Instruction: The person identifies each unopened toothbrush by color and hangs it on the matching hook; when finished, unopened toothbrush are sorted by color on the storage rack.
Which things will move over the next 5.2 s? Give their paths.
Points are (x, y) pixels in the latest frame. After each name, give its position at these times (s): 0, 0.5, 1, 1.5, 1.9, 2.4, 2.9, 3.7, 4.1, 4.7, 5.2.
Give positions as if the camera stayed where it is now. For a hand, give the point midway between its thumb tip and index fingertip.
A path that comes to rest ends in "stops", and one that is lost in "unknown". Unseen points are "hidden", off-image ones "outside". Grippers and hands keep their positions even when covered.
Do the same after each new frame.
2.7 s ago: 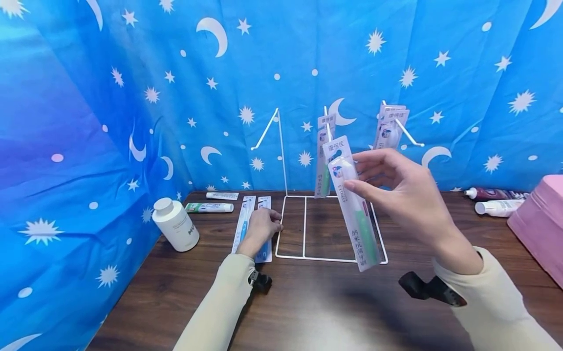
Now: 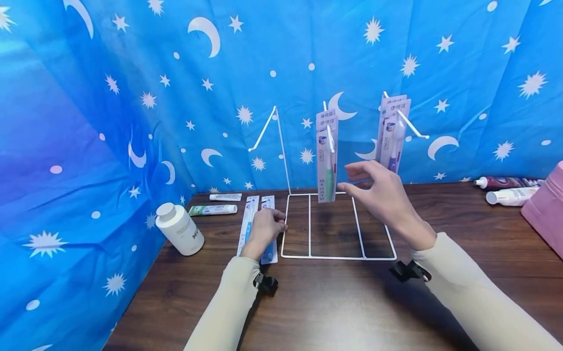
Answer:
packaged blue toothbrush: (268, 230) (268, 230) (268, 230) (268, 230) (268, 230) (268, 230) (268, 230) (268, 230) (268, 229) (271, 217) (279, 207)
left hand: (289, 222) (290, 222) (289, 222) (290, 222) (290, 221) (291, 219) (277, 206) (273, 206) (273, 206) (279, 194) (281, 183)
right hand: (347, 177) (372, 202) (390, 218) (389, 232) (390, 235) stops

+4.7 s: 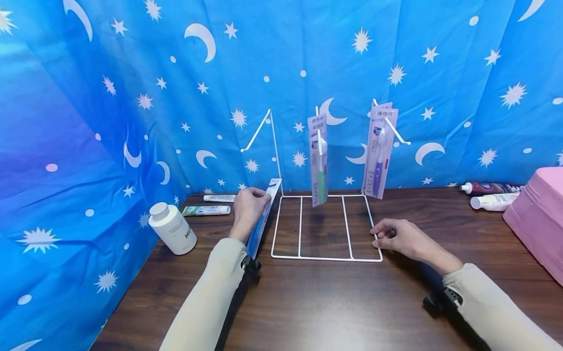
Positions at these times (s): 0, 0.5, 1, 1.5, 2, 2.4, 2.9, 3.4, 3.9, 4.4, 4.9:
packaged blue toothbrush: (263, 217) (269, 207) (268, 193) (252, 190) (246, 191) (250, 190) (256, 181) (261, 169) (264, 166) (265, 161) (265, 161)
left hand: (271, 196) (273, 184) (270, 173) (251, 172) (242, 171) (246, 169) (253, 162) (258, 154) (260, 151) (255, 166) (247, 186)

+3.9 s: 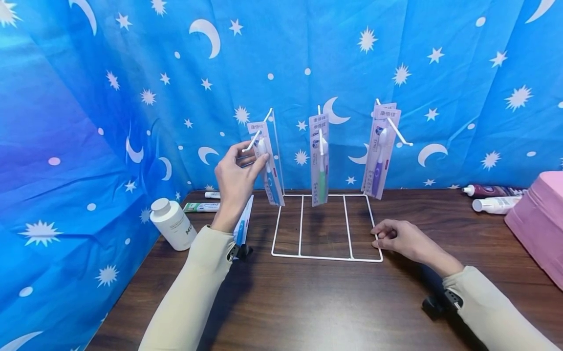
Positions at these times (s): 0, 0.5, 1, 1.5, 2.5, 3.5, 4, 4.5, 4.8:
packaged blue toothbrush: (243, 227) (243, 227) (243, 227) (243, 227) (245, 225) (245, 218) (246, 214) (243, 196) (241, 184)
left hand: (263, 149) (257, 164) (248, 184) (249, 197) (252, 204) (252, 198) (247, 187) (240, 172) (231, 164)

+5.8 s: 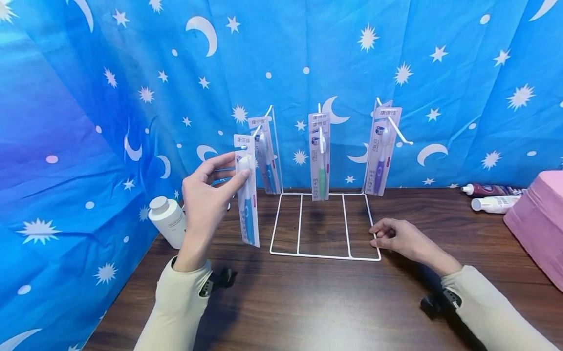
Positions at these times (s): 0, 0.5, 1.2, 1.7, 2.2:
packaged blue toothbrush: (247, 190) (256, 182) (260, 170) (263, 164) (264, 160)
left hand: (244, 163) (252, 158) (257, 151) (261, 146) (262, 143)

